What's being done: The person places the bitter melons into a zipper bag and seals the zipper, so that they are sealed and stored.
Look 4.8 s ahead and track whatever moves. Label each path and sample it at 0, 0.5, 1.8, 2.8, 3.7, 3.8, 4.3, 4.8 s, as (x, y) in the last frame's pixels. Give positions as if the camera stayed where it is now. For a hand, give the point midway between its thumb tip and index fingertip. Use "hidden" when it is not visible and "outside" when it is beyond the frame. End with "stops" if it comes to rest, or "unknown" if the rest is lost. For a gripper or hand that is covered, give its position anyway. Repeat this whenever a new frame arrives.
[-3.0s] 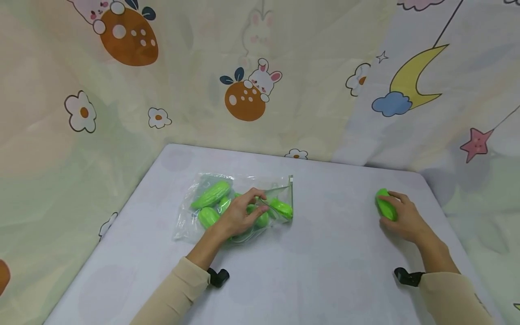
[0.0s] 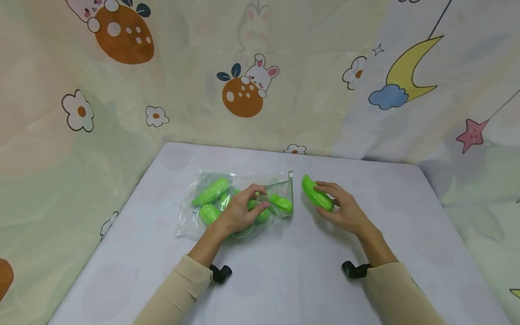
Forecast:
green bitter melon: (317, 194) (307, 200) (289, 203) (283, 203) stops
clear zipper bag with bitter melons: (232, 205) (232, 205) (233, 204) (234, 204) (236, 204) (236, 204) (241, 205) (247, 203)
left hand: (269, 201) (269, 202) (273, 203) (279, 202) (282, 199) (281, 197) (282, 176) (289, 174)
right hand: (318, 200) (309, 205) (298, 209) (295, 208) (292, 227) (291, 228) (290, 231) (291, 234)

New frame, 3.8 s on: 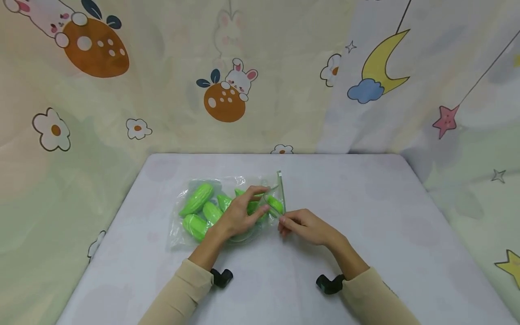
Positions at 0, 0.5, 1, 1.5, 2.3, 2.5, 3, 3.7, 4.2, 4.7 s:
green bitter melon: (275, 205) (275, 205) (275, 205) (268, 197) (254, 178) (253, 178) (267, 185) (278, 192) stops
clear zipper bag with bitter melons: (225, 209) (231, 210) (237, 207) (237, 206) (246, 213) (244, 213) (257, 219) (260, 223) stops
left hand: (270, 199) (269, 178) (276, 174) (267, 170) (240, 155) (236, 153) (247, 161) (260, 166) (265, 171) (264, 173)
right hand: (282, 228) (282, 231) (283, 234) (286, 233) (310, 209) (313, 208) (333, 214) (311, 188) (280, 169) (273, 169)

